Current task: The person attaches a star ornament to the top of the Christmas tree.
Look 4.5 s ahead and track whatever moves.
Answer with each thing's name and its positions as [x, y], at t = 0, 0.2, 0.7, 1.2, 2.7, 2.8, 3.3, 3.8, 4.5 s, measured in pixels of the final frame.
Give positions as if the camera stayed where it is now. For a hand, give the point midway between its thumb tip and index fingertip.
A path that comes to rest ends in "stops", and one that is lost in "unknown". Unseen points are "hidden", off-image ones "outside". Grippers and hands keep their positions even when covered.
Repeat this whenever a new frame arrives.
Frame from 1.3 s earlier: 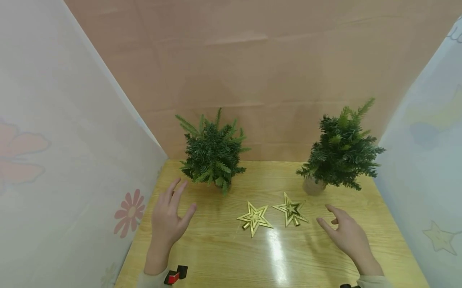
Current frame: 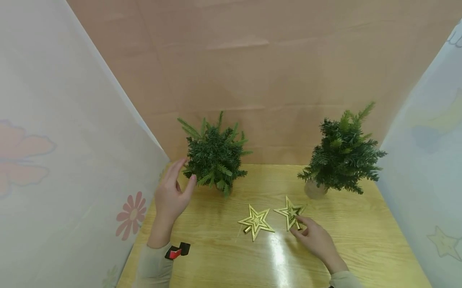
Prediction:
left hand: [192, 168] [192, 165] [195, 162] [197, 161] [203, 158] stops
right hand: [298, 225] [294, 227] [284, 227] [275, 233] [262, 239] stops

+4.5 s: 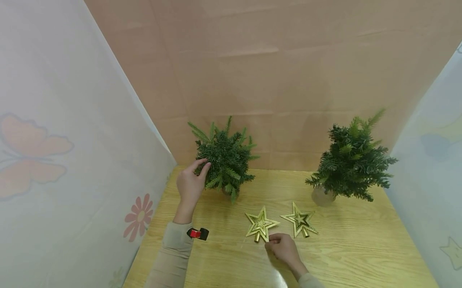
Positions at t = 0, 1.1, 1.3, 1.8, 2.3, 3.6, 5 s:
gold star tree topper: [261, 224] [261, 221] [262, 218] [267, 210] [272, 202] [276, 189] [275, 176]
right hand: [271, 246] [272, 241] [273, 239] [279, 229] [284, 222] [288, 209] [287, 198]

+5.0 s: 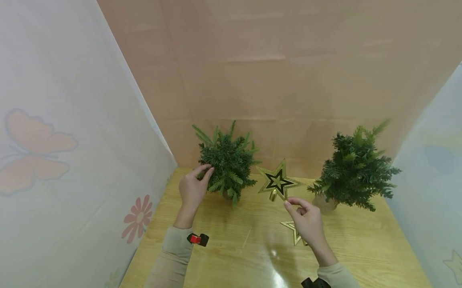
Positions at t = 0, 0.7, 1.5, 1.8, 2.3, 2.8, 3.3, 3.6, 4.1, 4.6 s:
gold star tree topper: [278, 182] [277, 174] [274, 167] [273, 166] [272, 162] [269, 158] [268, 153] [267, 151] [267, 148] [266, 144]
right hand: [289, 204] [289, 196] [286, 189] [285, 187] [283, 183] [281, 178] [280, 173] [280, 172] [280, 169] [279, 165]

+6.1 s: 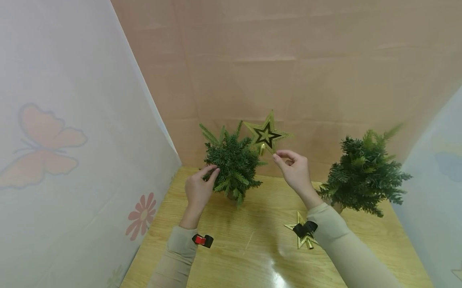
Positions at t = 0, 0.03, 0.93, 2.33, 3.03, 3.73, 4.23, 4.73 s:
gold star tree topper: [266, 134] [266, 134] [255, 127] [239, 116] [234, 116] [233, 116] [230, 118] [230, 121]
right hand: [278, 155] [278, 155] [268, 147] [253, 133] [249, 133] stops

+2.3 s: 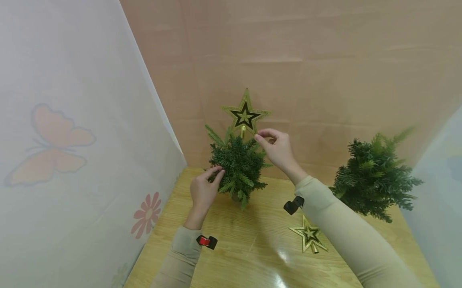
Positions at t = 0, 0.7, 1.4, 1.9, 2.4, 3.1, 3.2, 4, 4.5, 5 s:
gold star tree topper: [245, 117] [239, 117] [238, 117] [235, 119] [235, 122] [235, 127] stops
right hand: [258, 135] [254, 135] [254, 134] [252, 135] [252, 137] [252, 141] [252, 141] [252, 141] [253, 141] [259, 144]

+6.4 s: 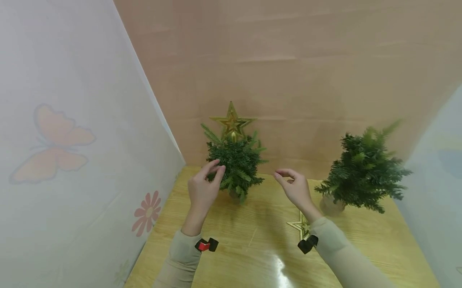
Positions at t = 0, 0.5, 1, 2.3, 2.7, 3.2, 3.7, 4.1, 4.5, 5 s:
left hand: [225, 165] [240, 166] [256, 169] [294, 177] [307, 177] [328, 177] [342, 175] [347, 172] [351, 172] [356, 174]
right hand: [279, 174] [291, 188] [303, 198] [324, 223] [323, 229] [321, 231] [319, 233] [319, 235] stops

